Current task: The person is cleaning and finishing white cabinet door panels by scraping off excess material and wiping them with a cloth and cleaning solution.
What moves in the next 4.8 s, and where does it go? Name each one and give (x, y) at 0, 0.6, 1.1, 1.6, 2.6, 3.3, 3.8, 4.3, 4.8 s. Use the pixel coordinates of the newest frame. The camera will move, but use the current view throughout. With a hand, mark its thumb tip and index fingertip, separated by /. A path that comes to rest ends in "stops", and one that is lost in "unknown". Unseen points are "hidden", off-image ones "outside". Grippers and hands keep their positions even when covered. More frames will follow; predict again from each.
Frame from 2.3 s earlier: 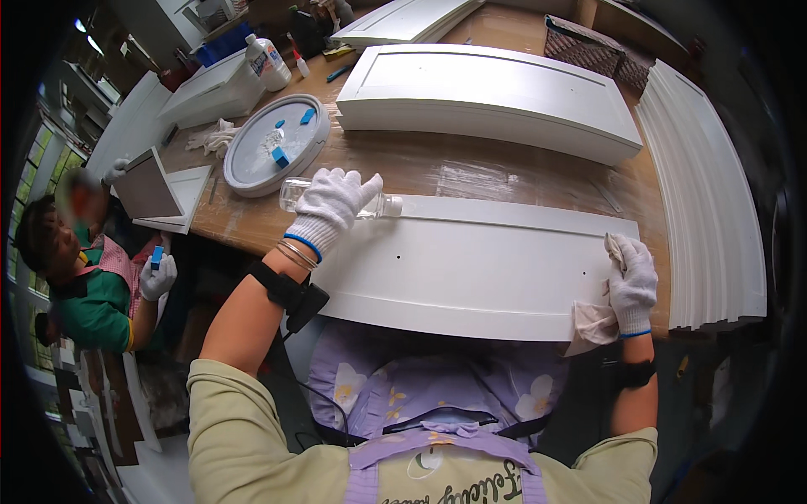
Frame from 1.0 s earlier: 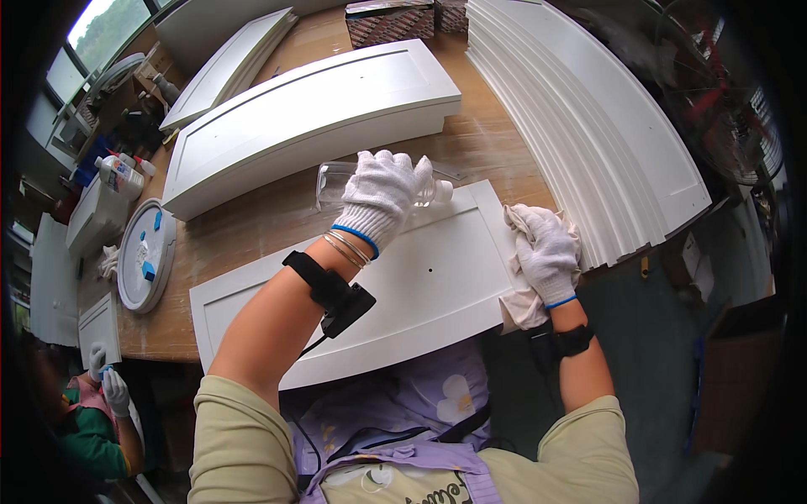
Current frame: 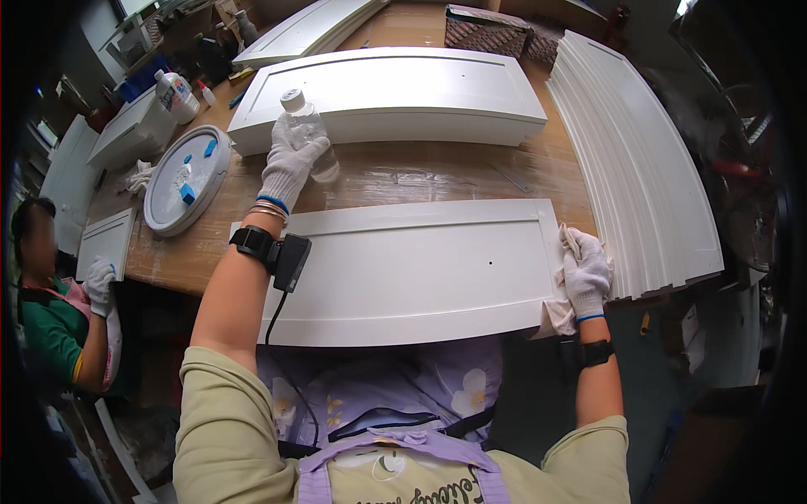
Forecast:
beige wiping cloth: (562, 290) (543, 259) (561, 263) (454, 260) (412, 264) (376, 266) (342, 269) (298, 274) (300, 266)
left hand: (316, 143)/(278, 118) (254, 297)/(232, 253) (250, 301)/(230, 260) (248, 300)/(230, 261) (243, 302)/(232, 290) (262, 305)/(277, 328) stops
right hand: (566, 252)/(569, 233) (533, 203)/(544, 202) (549, 212)/(558, 207) (415, 233)/(423, 222) (381, 220)/(383, 208) (349, 226)/(353, 218) (315, 230)/(314, 222) (266, 229)/(273, 221) (268, 218)/(277, 209)

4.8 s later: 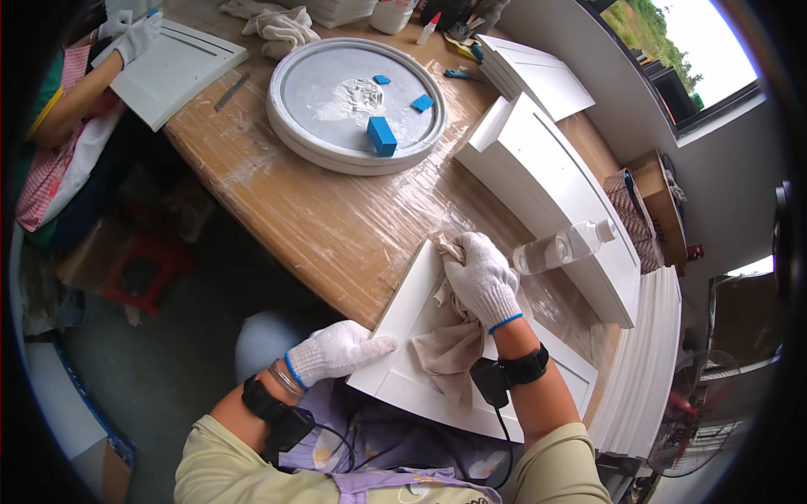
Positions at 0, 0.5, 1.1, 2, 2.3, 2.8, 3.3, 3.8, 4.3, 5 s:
beige wiping cloth: (451, 328) (446, 316) (449, 317) (422, 321) (537, 377) (533, 382) (537, 379) (535, 355) (527, 348) (518, 340)
white cabinet door panel: (479, 355) (479, 357) (484, 355) (490, 365) (498, 370) (490, 369) (481, 359) (500, 363) (477, 350) (477, 350)
left hand: (394, 341)/(372, 365) (399, 336)/(387, 357) (404, 341)/(383, 360) (362, 333)/(354, 349) (363, 335)/(361, 346) (332, 311)/(333, 312) (315, 305)/(328, 287) (328, 309)/(341, 290) (163, 287)/(134, 266) (102, 350)/(82, 345)
right hand: (450, 254)/(455, 247) (423, 248)/(433, 246) (427, 231)/(441, 235) (396, 254)/(405, 243) (572, 336)/(573, 339) (545, 334)/(549, 331) (538, 335)/(542, 331) (520, 315)/(521, 311) (562, 307)/(560, 306) (556, 295)/(552, 299)

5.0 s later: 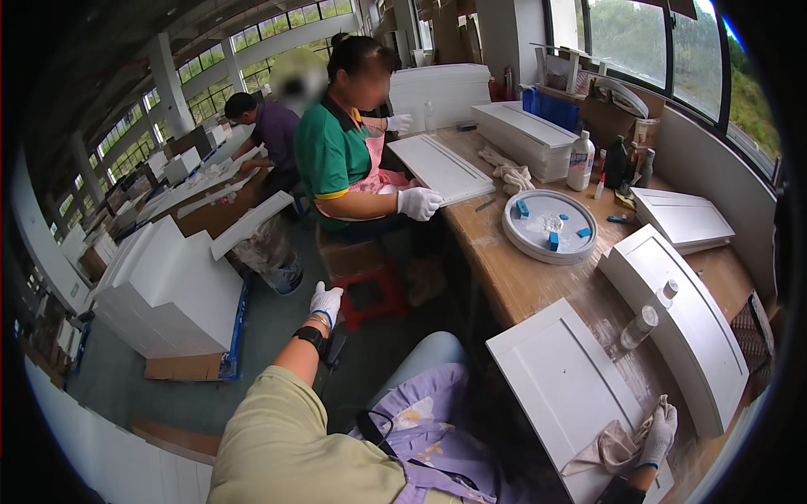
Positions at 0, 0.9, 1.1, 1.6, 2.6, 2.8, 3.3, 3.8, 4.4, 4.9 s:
beige wiping cloth: (618, 444) (625, 454) (622, 451) (623, 452) (626, 499) stops
left hand: (334, 290)/(318, 279) (349, 295)/(339, 294) (344, 291)/(337, 289) (403, 288)/(405, 285) (614, 392)/(620, 392) (617, 411)/(621, 414) (618, 413)/(623, 417) (620, 416)/(625, 419) (621, 416)/(626, 421) (622, 435)/(638, 429)
right hand: (663, 403)/(659, 407) (668, 412)/(664, 415) (668, 411)/(666, 411) (669, 410)/(666, 413) (668, 466)/(666, 471) stops

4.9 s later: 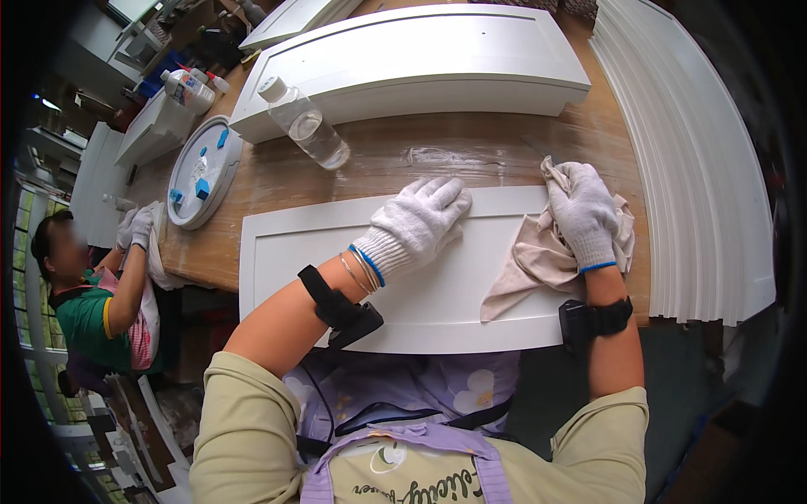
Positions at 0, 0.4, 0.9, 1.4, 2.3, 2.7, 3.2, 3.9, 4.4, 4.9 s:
clear plastic bottle with white cap: (305, 125) (305, 125) (305, 125) (305, 125) (305, 125) (305, 125) (305, 125) (305, 125) (302, 120) (426, 320)
beige wiping cloth: (547, 249) (548, 247) (371, 255) (487, 248) (579, 300) (511, 336) (577, 358) (608, 337) (592, 400) (565, 398)
left hand: (445, 226)/(454, 200) (255, 266)/(238, 239) (271, 272)/(262, 242) (267, 275)/(261, 245) (261, 266)/(256, 240) unknown
right hand: (549, 180)/(556, 176) (553, 177)/(562, 175) (329, 218)/(337, 212) (481, 183)/(498, 184) (587, 261)/(600, 246) (467, 329)/(479, 317) (581, 320)/(590, 302) (625, 302)/(636, 298) (627, 375)/(632, 356) (597, 376)/(596, 361)

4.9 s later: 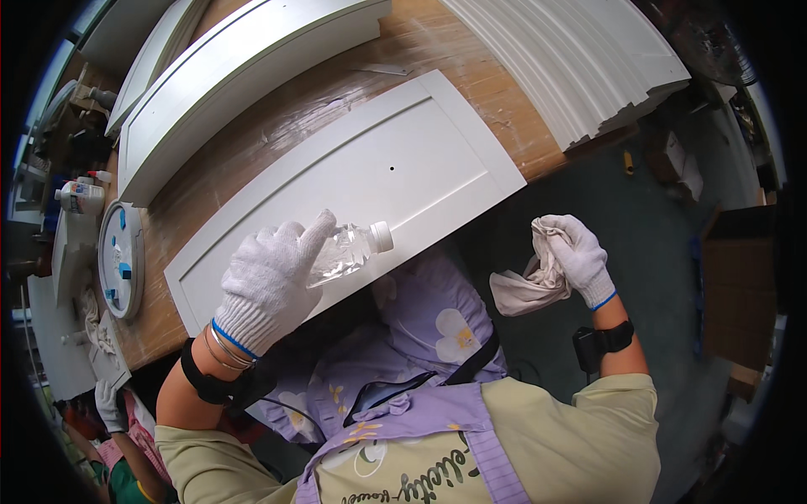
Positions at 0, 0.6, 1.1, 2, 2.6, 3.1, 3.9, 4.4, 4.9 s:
clear plastic bottle with white cap: (325, 257) (376, 228) (169, 167) (165, 188) stops
beige wiping cloth: (533, 275) (544, 291) (551, 262) (509, 226) (516, 220) (389, 276) (419, 274) (447, 244) (411, 255)
left hand: (308, 274)/(324, 219) (362, 239)/(386, 186) (185, 167)/(152, 159) (190, 280)/(170, 264) stops
right hand: (551, 236)/(541, 224) (559, 253)/(553, 240) (563, 225)/(563, 213) (491, 209)/(486, 198) (453, 245)/(452, 240) (332, 307)/(327, 298) (377, 254)/(376, 245) (414, 196)/(423, 182) (359, 244)/(355, 235)

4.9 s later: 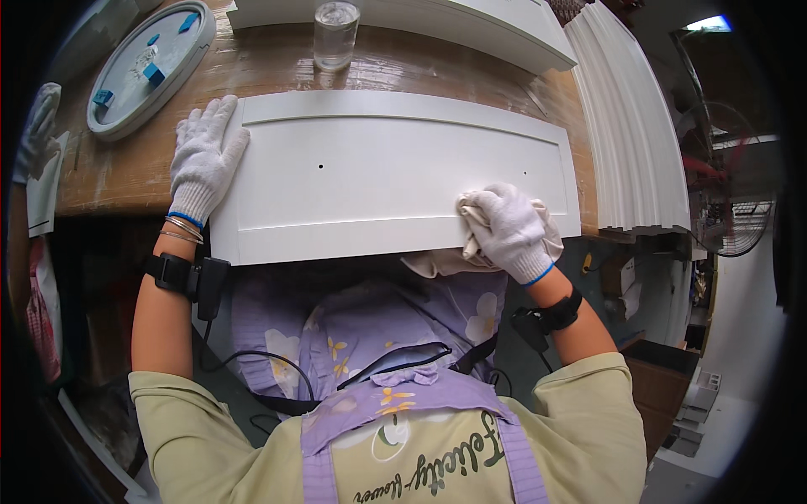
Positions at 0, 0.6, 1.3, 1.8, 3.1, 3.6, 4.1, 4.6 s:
beige wiping cloth: (479, 242) (456, 231) (311, 215) (334, 223) (417, 165) (477, 117) stops
white cabinet door panel: (409, 173) (409, 173) (409, 173) (409, 173) (409, 177) (404, 168) (387, 163) (367, 151)
thin metal scraper blade: (537, 101) (537, 101) (537, 101) (537, 101) (537, 101) (472, 121) (376, 160) (269, 218)
right hand: (471, 210)/(471, 201) (428, 236)/(424, 221) (280, 264)/(265, 250) (316, 279)/(297, 262) (393, 95)/(401, 90) (534, 101)/(541, 95) (545, 93)/(549, 85) (306, 230)/(273, 228)

